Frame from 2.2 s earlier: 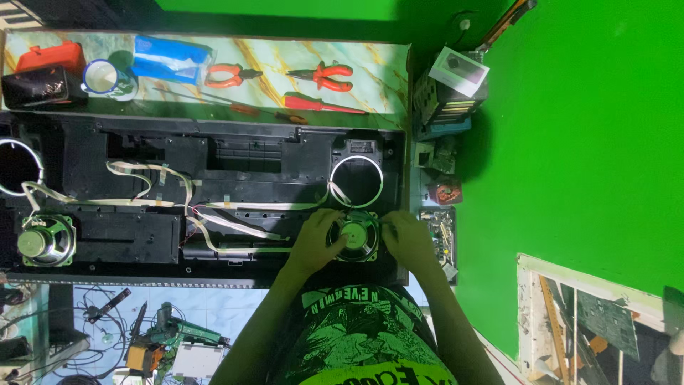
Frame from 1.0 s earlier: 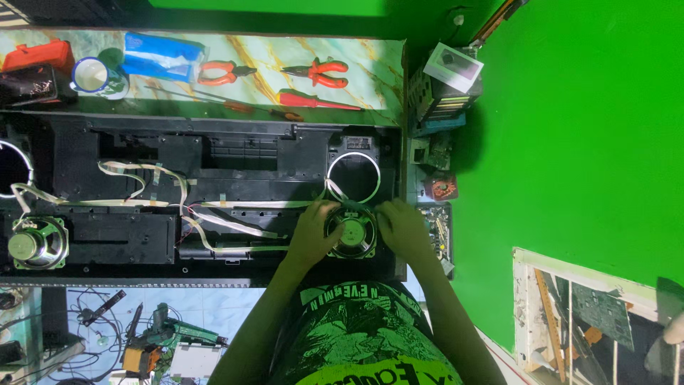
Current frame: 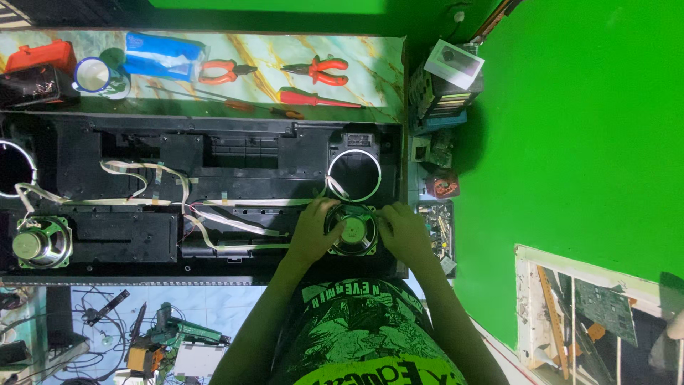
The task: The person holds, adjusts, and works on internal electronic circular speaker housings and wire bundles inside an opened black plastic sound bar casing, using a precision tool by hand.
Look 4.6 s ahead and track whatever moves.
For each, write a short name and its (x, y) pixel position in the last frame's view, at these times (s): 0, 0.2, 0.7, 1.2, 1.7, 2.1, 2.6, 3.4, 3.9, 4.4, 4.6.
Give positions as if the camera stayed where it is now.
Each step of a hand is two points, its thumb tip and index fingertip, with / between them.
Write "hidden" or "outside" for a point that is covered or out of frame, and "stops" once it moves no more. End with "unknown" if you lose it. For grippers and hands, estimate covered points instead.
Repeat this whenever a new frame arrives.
right hand: (379, 223)/(379, 215) (375, 223)/(375, 216) (373, 221)/(372, 215) (374, 224)/(375, 217) (375, 221)/(377, 215) (390, 218)/(393, 213) (386, 218)/(385, 212) (375, 228)/(376, 223) (370, 224)/(370, 213) (372, 222)/(375, 213) (377, 229)/(381, 220)

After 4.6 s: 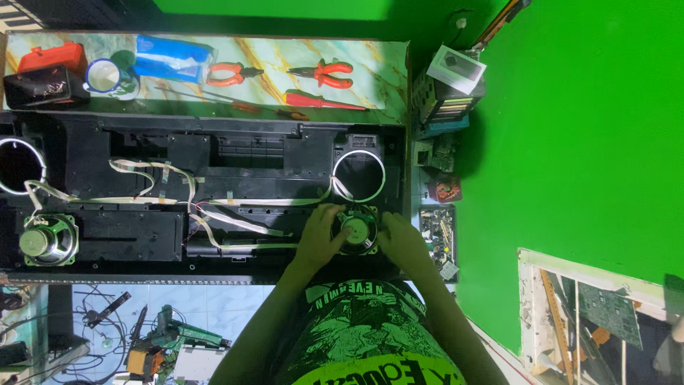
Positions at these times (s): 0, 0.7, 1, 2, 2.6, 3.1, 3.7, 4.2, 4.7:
right hand: (380, 232)/(384, 223) (389, 239)/(397, 235) (376, 230)/(377, 218) (382, 226)/(382, 217) (384, 225)/(385, 218) (382, 222)/(382, 211) (366, 222)/(369, 213) stops

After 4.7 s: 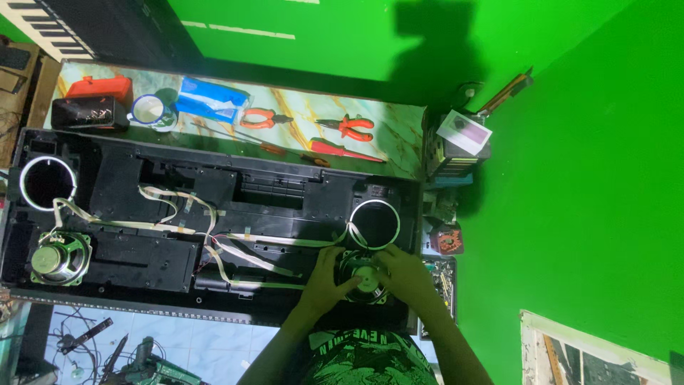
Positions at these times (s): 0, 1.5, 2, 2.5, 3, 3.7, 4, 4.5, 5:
right hand: (375, 273)/(376, 262) (372, 273)/(372, 260) (376, 270)/(376, 258) (370, 271)/(374, 259) (361, 283)/(369, 269) (359, 274)/(367, 260) (375, 265)/(375, 256) (366, 267)/(368, 258) (366, 267)/(367, 258)

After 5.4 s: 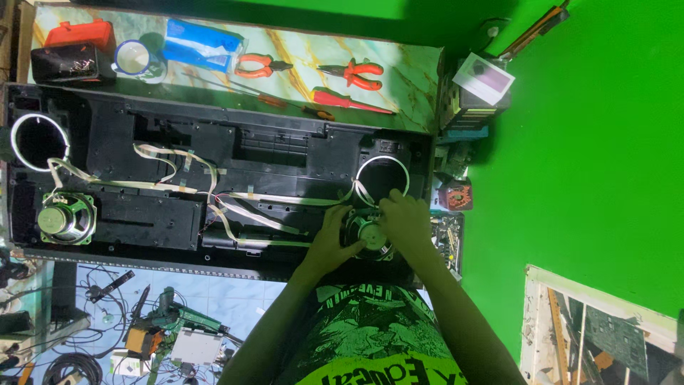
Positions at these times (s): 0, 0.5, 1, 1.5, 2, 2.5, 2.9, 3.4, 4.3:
left hand: (364, 245)/(350, 207) (363, 245)/(348, 208) (363, 244)/(348, 205) (362, 243)/(348, 206) (346, 236)/(347, 207) (342, 239)/(346, 208) (340, 238)/(343, 208) (341, 237)/(343, 208) (349, 243)/(349, 217)
right hand: (382, 218)/(385, 211) (378, 220)/(381, 212) (376, 224)/(376, 212) (378, 221)/(379, 210) (369, 235)/(369, 227) (368, 232)/(365, 222) (367, 232)/(368, 224) (366, 224)/(370, 217) (360, 239)/(363, 228)

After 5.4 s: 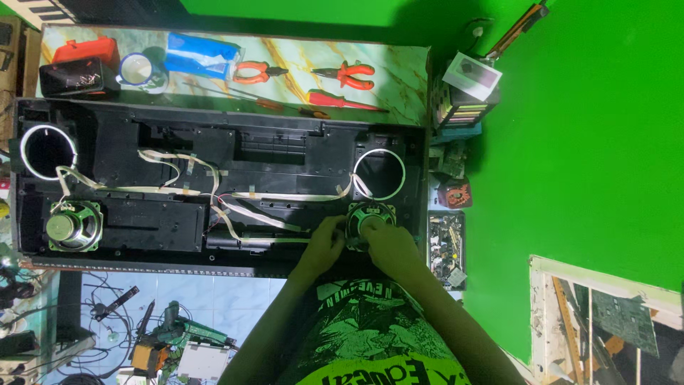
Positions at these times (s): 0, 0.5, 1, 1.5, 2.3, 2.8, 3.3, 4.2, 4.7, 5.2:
left hand: (341, 237)/(345, 219) (343, 239)/(345, 221) (347, 245)/(350, 223) (346, 252)/(348, 222) (345, 250)/(347, 223) (346, 248)/(347, 223) stops
right hand: (373, 244)/(367, 233) (381, 251)/(370, 235) (381, 250)/(378, 243) (375, 247)/(375, 240) (380, 263)/(378, 254) (380, 259)/(382, 251) stops

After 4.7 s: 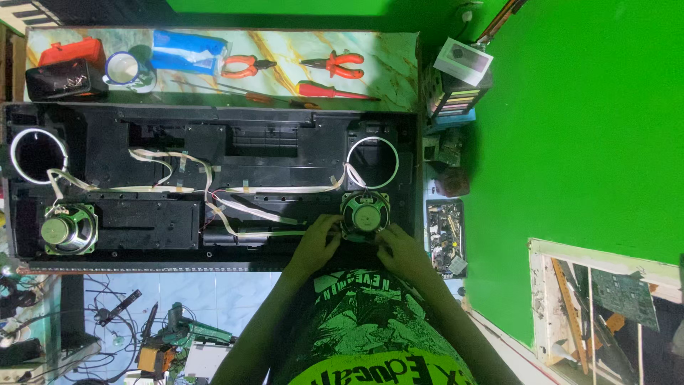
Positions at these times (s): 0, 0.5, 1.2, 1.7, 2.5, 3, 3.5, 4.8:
thin dark green precision tool: (364, 241) (365, 239) (358, 240) (363, 240) (373, 247) (376, 241) (386, 242) (376, 242)
left hand: (339, 236)/(343, 219) (341, 237)/(343, 219) (337, 238)/(342, 217) (340, 237)/(343, 217) (342, 238)/(343, 221) (345, 239)/(345, 225) (347, 240)/(347, 227) (356, 242)/(348, 222)
right hand: (381, 250)/(380, 242) (379, 248)/(380, 240) (372, 252)/(371, 244) (378, 251)/(378, 245) (389, 257)/(389, 248) (390, 251)/(391, 240) (398, 250)/(404, 241) (393, 252)/(394, 243)

